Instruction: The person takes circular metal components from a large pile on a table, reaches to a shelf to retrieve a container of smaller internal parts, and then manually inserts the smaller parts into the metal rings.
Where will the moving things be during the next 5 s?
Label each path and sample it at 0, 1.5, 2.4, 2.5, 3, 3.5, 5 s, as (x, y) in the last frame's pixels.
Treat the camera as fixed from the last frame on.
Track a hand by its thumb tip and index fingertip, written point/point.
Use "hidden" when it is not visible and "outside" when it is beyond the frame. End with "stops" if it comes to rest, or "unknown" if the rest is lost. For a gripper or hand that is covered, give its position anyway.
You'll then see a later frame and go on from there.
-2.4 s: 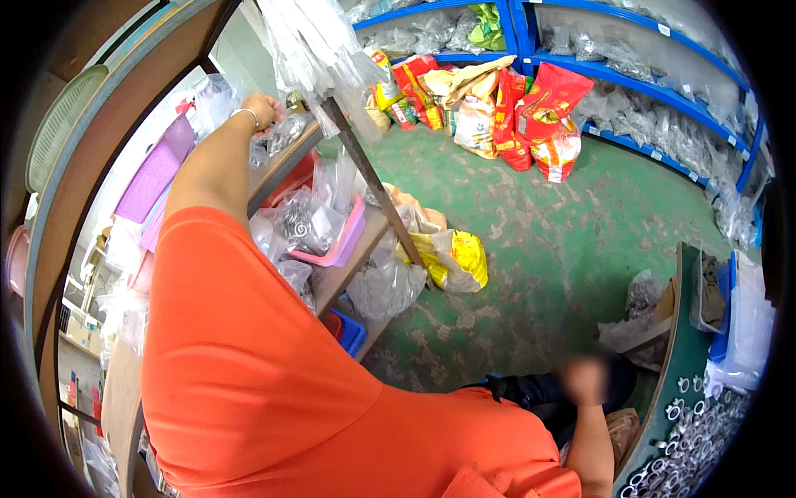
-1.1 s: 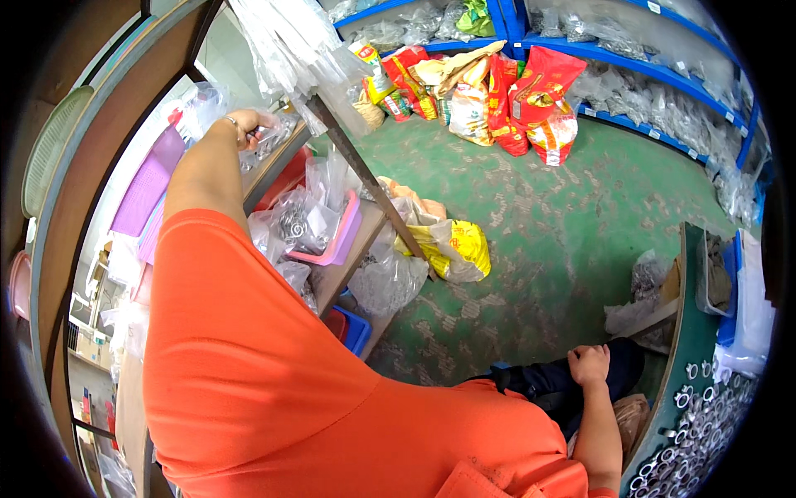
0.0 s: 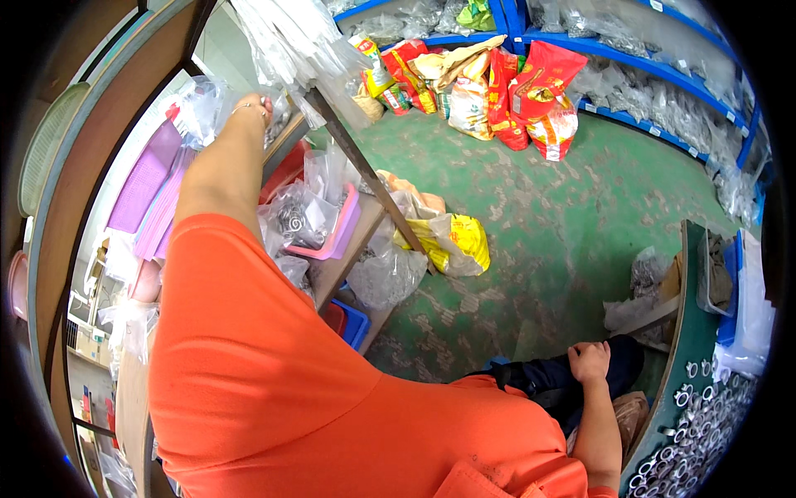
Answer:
silver metal ring clamp: hidden (647, 429) outside (648, 496) (640, 486) (616, 480) hidden
silver metal ring clamp: hidden (636, 421) (635, 488) (637, 483) (628, 481) (624, 446) (594, 412)
silver metal ring clamp: hidden (625, 418) (625, 483) (628, 480) (619, 476) hidden (582, 416)
left hand: (257, 96)/(259, 97) (653, 410)/(658, 413) (651, 481)/(659, 486) (653, 478)/(661, 482) (644, 473)/(655, 471) (619, 469)/(631, 463) (599, 418)/(601, 421)
right hand: (573, 349)/(576, 349) outside unknown

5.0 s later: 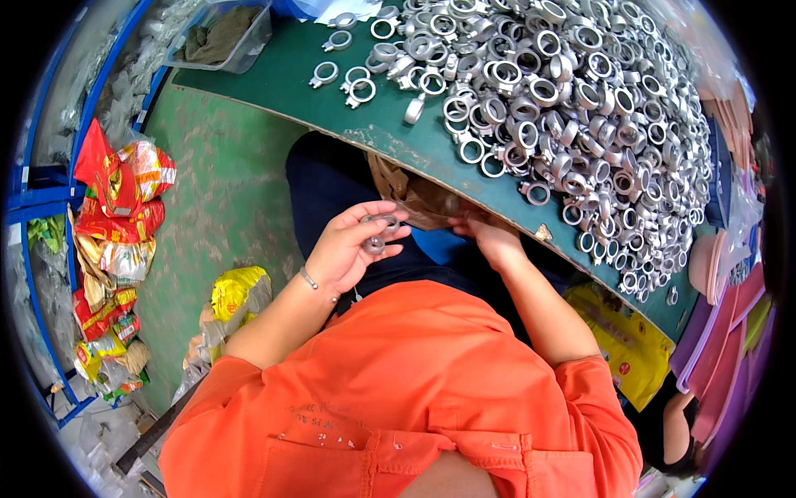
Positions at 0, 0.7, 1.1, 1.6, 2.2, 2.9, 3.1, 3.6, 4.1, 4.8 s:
silver metal ring clamp: (387, 224) (430, 232) (430, 235) (431, 234) (422, 234) (422, 236) (423, 235) (426, 233) hidden hidden
silver metal ring clamp: (372, 225) (387, 230) (387, 228) (384, 227) (385, 224) (379, 231) (380, 229) (391, 229) (383, 226) (421, 228)
silver metal ring clamp: (373, 244) (381, 252) (386, 258) (389, 255) (388, 254) (384, 258) (383, 258) (387, 258) (378, 246) (387, 254)
left hand: (382, 218)/(392, 208) (413, 237)/(416, 221) (412, 233)/(418, 219) (411, 227)/(419, 220) (407, 221)/(415, 210) (404, 228)/(412, 214) (403, 222)/(414, 212) (408, 228)/(418, 207) (388, 226)/(394, 199) (399, 219)/(415, 209)
right hand: (460, 220)/(456, 208) (429, 251)/(433, 235) (439, 254)/(460, 235) (440, 250)/(458, 229) (427, 255)/(445, 217) (429, 257)/(451, 220) (429, 255)/(451, 222) (430, 250)/(446, 221) (442, 226)/(443, 209) (427, 240)/(431, 226)

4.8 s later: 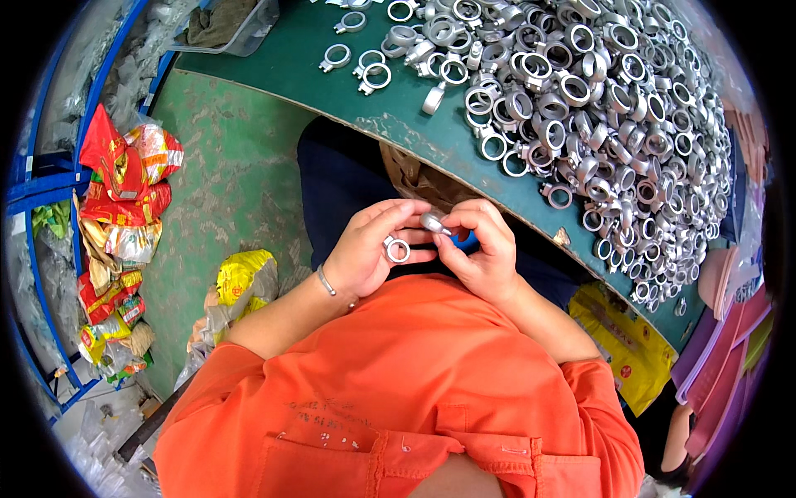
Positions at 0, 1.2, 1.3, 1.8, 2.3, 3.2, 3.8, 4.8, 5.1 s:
silver metal ring clamp: (434, 224) (430, 226) (430, 227) (436, 232) (432, 221) (449, 209) hidden hidden hidden
silver metal ring clamp: (397, 250) (392, 253) (392, 253) (391, 260) (391, 252) (387, 243) (410, 232) (443, 207) hidden
left hand: (411, 213)/(428, 204) (410, 215)/(419, 211) (411, 216)/(419, 212) (417, 226)/(421, 218) (416, 221)/(421, 208) (394, 205)/(407, 203) (364, 176)/(418, 183) (400, 205)/(406, 181) (423, 126)/(419, 103)
right hand: (439, 237)/(444, 223) (443, 240)/(461, 210) (444, 240)/(461, 210) (456, 224)/(457, 204) (442, 235)/(448, 222) (447, 222)/(454, 218) (418, 251)/(415, 240) (446, 219)/(446, 212) (447, 226)/(447, 204)

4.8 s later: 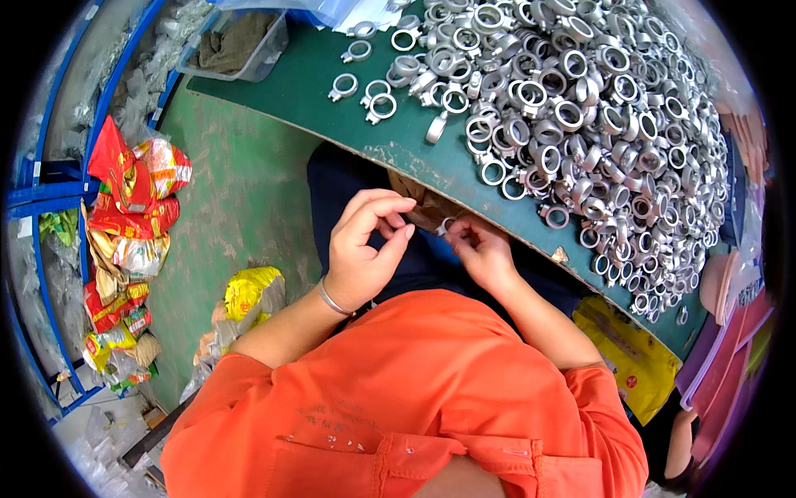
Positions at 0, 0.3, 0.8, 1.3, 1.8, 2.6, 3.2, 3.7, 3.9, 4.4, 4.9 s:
silver metal ring clamp: (437, 128) (438, 127) (450, 218) (446, 232) (447, 237) hidden hidden hidden hidden hidden hidden
silver metal ring clamp: (382, 107) (382, 107) (382, 107) (382, 107) (382, 107) (391, 121) (458, 229) (445, 232) (443, 238) (447, 267) hidden
silver metal ring clamp: (377, 92) (377, 92) (377, 92) (377, 92) (377, 92) (377, 92) (377, 92) (377, 92) (377, 92) (377, 92) (407, 125)
left hand: (407, 227)/(413, 204) (428, 152)/(425, 130) (432, 232)/(431, 205) (426, 240)/(426, 221) (423, 244)/(422, 235) (392, 132)/(381, 106) (436, 240)/(431, 206) (428, 237)/(427, 219) (427, 247)/(427, 226) (432, 253)/(435, 238) (400, 151)/(398, 140)
right hand: (450, 238)/(451, 232) (452, 246)/(451, 224) (448, 241)/(447, 205) (443, 249)/(455, 215) (455, 254)/(462, 221) (458, 252)/(457, 236) (451, 251)/(469, 220) (452, 252)/(465, 230) (455, 253)/(463, 234) (452, 257)/(443, 247) (454, 259)/(449, 243)

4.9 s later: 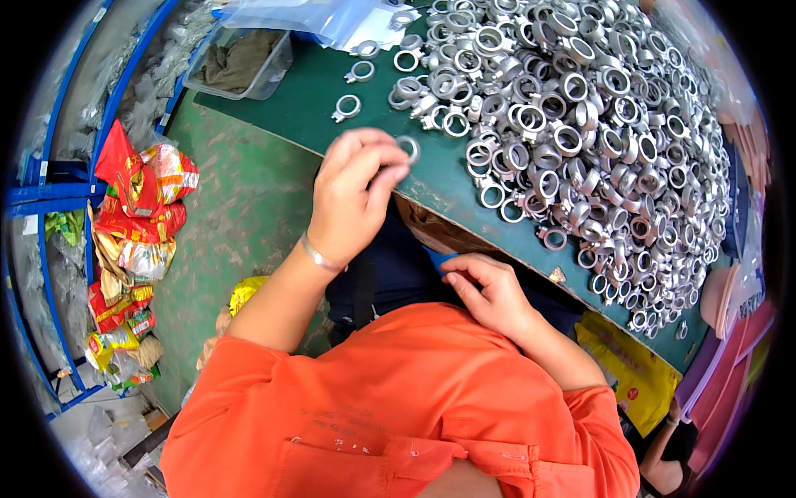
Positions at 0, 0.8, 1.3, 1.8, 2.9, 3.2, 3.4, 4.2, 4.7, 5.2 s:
silver metal ring clamp: (405, 151) (442, 255) (439, 260) (443, 275) hidden hidden hidden hidden hidden hidden
silver metal ring clamp: (347, 106) (347, 106) (347, 106) (347, 106) (454, 245) (458, 253) (453, 253) hidden hidden hidden
silver metal ring clamp: (362, 70) (362, 70) (362, 70) (362, 70) (362, 70) (362, 70) (362, 70) (360, 71) (368, 89) (442, 200)
left hand: (400, 174)/(398, 163) (433, 258)/(434, 229) (423, 260)/(423, 223) (370, 192)/(367, 169) (427, 245)/(429, 228) (428, 256)/(432, 238) (429, 260)/(434, 242) (354, 104)/(350, 78) (358, 103)/(357, 92) (428, 198)/(429, 188)
right hand: (453, 278)/(449, 262) (448, 273)/(464, 238) (449, 280)/(448, 268) (450, 288)/(457, 281) (448, 266)/(453, 229) (455, 270)/(462, 244) (456, 271)/(462, 252) (470, 252)/(475, 233) (446, 275)/(443, 261) (461, 251)/(471, 200)

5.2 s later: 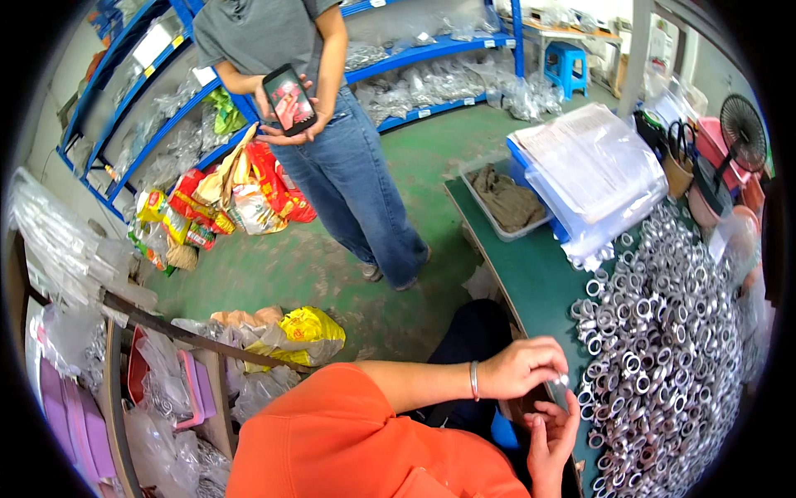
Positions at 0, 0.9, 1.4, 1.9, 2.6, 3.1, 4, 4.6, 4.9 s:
silver metal ring clamp: (561, 381) (557, 412) (558, 415) (557, 412) (572, 420) (564, 408) (545, 414) (537, 421) hidden
left hand: (553, 376)/(559, 370) (554, 417)/(557, 404) (558, 420)/(559, 408) (556, 416)/(560, 400) (576, 410)/(579, 400) (553, 400)/(564, 389) (533, 422)/(550, 394) (520, 424)/(548, 399) (516, 419)/(538, 423)
right hand: (538, 418)/(566, 391) (546, 422)/(552, 422) (550, 423)/(553, 425) (543, 425)/(550, 424) (563, 426)/(569, 424) (550, 415)/(556, 412) (529, 426)/(541, 421) (552, 419)/(536, 412) (525, 431)/(531, 423)

